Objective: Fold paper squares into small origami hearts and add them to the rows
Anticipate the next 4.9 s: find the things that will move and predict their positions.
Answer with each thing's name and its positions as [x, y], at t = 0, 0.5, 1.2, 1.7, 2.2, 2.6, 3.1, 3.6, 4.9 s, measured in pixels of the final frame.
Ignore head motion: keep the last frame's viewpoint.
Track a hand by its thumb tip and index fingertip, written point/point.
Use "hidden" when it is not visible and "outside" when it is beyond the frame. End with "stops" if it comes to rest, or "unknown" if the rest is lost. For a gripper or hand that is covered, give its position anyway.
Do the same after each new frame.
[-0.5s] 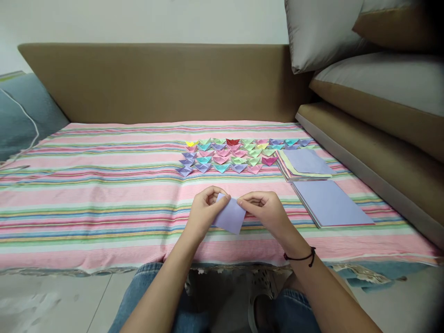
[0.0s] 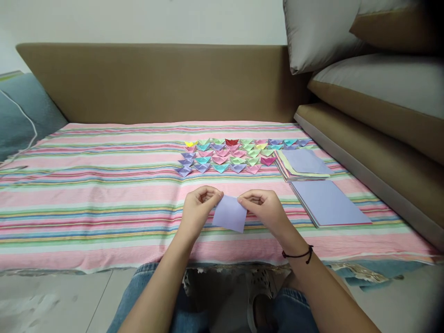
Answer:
folded lavender paper: [230, 214] [231, 201] [234, 200] [232, 201] [234, 201] [232, 218] [230, 229] stops
left hand: [225, 193]/[222, 196] [227, 198]/[226, 194] [228, 206]/[229, 195] [229, 198]/[228, 196] [223, 197]/[219, 196] [223, 216]/[220, 216] [218, 232]/[220, 231] [228, 235]/[221, 238] [249, 277]/[233, 228]
right hand: [237, 199]/[238, 202] [243, 198]/[242, 195] [247, 202]/[242, 195] [243, 198]/[240, 194] [246, 196]/[245, 197] [246, 217]/[247, 217] [245, 228]/[245, 233] [251, 231]/[247, 222] [237, 222]/[235, 216]

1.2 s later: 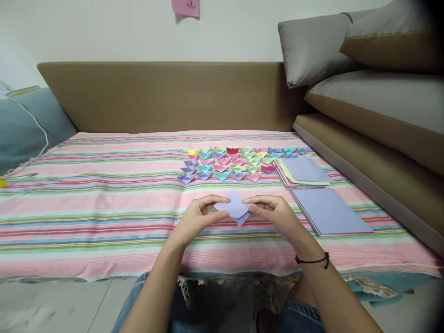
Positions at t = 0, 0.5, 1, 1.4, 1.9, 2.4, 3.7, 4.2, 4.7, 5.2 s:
folded lavender paper: [235, 207] [234, 209] [235, 208] [234, 226] [232, 237] [234, 236] [234, 238] [236, 237] [236, 237] [232, 239]
left hand: [230, 214]/[231, 203] [231, 205]/[229, 204] [225, 204]/[221, 204] [225, 223]/[222, 224] [220, 240]/[222, 239] [230, 244]/[223, 246] [251, 287]/[235, 236] [253, 284]/[235, 235] [253, 285]/[235, 235] [240, 275]/[228, 233]
right hand: [248, 210]/[244, 202] [244, 206]/[242, 202] [247, 204]/[246, 204] [247, 225]/[249, 225] [247, 236]/[247, 241] [253, 239]/[249, 230] [239, 230]/[237, 224] [238, 229]/[237, 222] [239, 227]/[232, 220] [238, 227]/[231, 221]

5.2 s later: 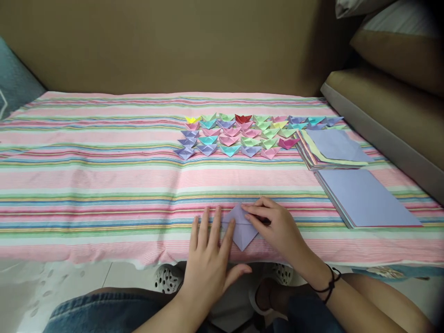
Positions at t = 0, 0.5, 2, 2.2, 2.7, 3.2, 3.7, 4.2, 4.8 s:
left hand: [249, 268]/[236, 221] [246, 262]/[243, 224] [252, 258]/[246, 225] [255, 258]/[246, 223] [266, 273]/[257, 224] [266, 278]/[263, 227] [258, 263]/[247, 226] [253, 258]/[245, 226] [244, 255]/[234, 227]
right hand: [248, 213]/[239, 206] [248, 214]/[240, 206] [256, 217]/[249, 206] [254, 220]/[249, 206] [260, 212]/[256, 202] [258, 212]/[255, 201] [249, 219]/[253, 202] [248, 220]/[255, 202] [242, 220]/[256, 201]

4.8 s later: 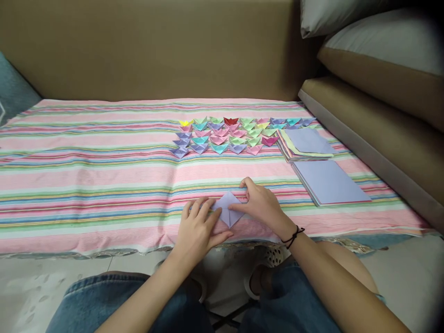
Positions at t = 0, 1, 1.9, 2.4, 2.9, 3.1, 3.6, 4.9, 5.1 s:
folded lavender paper: [229, 209] [230, 210] [239, 197] [239, 183] [236, 183] [235, 182] [231, 182] stops
left hand: [231, 231]/[223, 211] [218, 211]/[214, 210] [215, 202]/[209, 183] [205, 193]/[208, 179] [204, 193]/[207, 179] [199, 189]/[203, 180] [200, 188]/[198, 178] [205, 199]/[201, 185] [207, 200]/[201, 185]
right hand: [231, 206]/[242, 190] [241, 203]/[238, 198] [243, 197]/[250, 178] [244, 181]/[251, 167] [242, 181]/[249, 164] [241, 180]/[248, 163] [238, 178]/[245, 162] stops

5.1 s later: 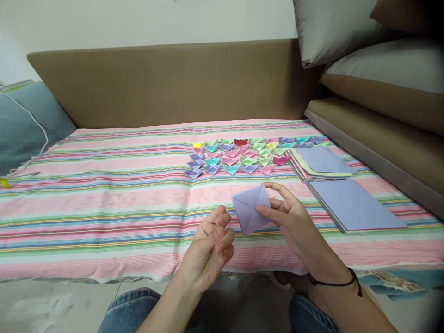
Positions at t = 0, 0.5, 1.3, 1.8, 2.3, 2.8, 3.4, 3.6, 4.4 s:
folded lavender paper: [252, 209] [251, 209] [248, 227] [249, 214] stops
left hand: [230, 230]/[222, 212] [231, 232]/[223, 213] [229, 231]/[221, 212] [234, 233]/[227, 213] [227, 213]/[228, 203] [235, 213]/[230, 205] [239, 215]/[233, 206] stops
right hand: [259, 206]/[263, 186] [257, 205]/[263, 187] [251, 222]/[251, 197] [253, 206]/[248, 197] [243, 220]/[242, 222] [243, 218]/[241, 221] [246, 220]/[244, 225] stops

